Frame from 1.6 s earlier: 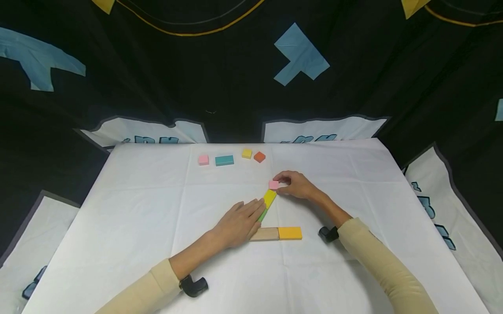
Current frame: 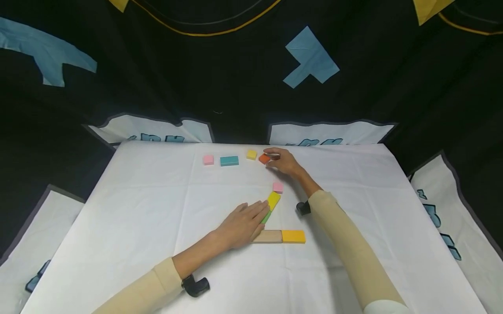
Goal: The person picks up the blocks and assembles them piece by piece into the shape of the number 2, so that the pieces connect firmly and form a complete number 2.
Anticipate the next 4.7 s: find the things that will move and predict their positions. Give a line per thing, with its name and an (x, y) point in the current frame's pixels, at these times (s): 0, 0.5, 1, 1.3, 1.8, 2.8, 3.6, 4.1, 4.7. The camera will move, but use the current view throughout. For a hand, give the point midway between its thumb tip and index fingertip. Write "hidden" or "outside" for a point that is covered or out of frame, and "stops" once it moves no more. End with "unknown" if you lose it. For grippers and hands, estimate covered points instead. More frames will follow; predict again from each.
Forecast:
red-orange square block: (264, 159) (264, 159) (264, 161) (264, 162) (263, 162) (271, 169) (275, 175) stops
right hand: (259, 158) (258, 159) (258, 161) (258, 161) (258, 162) (267, 168) (270, 176) stops

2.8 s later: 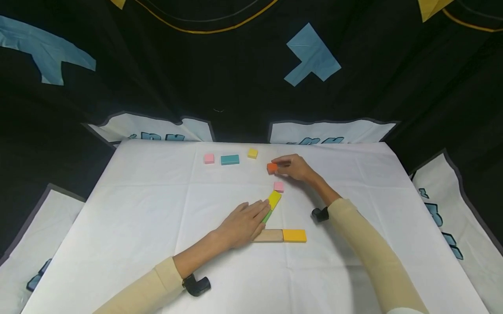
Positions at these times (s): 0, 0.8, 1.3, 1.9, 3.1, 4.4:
red-orange square block: (272, 167) (276, 174) stops

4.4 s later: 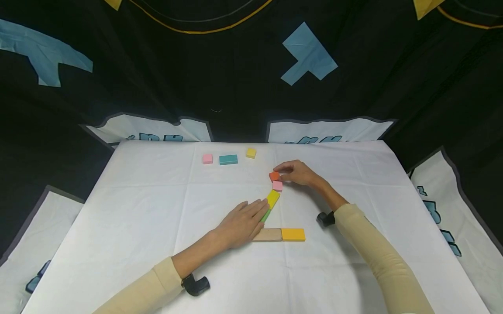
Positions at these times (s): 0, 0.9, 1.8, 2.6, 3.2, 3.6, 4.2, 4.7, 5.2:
small yellow square block: (251, 153) (251, 153) (251, 153) (251, 153) (253, 153) (255, 155) (258, 158) (264, 162) (269, 164)
right hand: (269, 175) (263, 167) (249, 154) (247, 153) (249, 154) (250, 156) (255, 158) (260, 161) (265, 163)

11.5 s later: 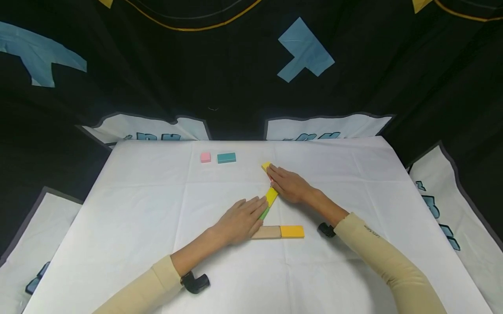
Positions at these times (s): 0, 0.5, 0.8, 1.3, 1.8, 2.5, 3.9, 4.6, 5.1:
teal rectangular block: (226, 158) (226, 158) (226, 158) (226, 158) (227, 158) (228, 156) (240, 161) (250, 162) (252, 162)
left hand: (260, 212) (254, 195) (235, 169) (222, 153) (220, 153) (220, 155) (233, 160) (243, 161) (245, 161)

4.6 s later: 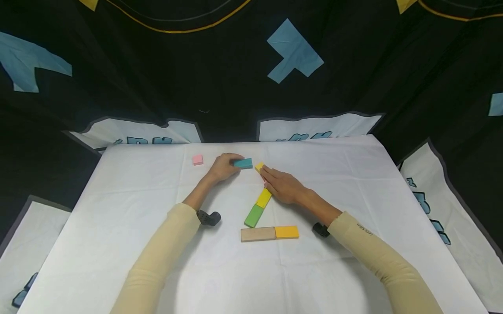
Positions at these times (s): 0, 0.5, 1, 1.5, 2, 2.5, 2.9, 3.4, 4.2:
left hand: (236, 163) (238, 163) (238, 163) (238, 163) (239, 162) (232, 160) (212, 150) (194, 152) (192, 157)

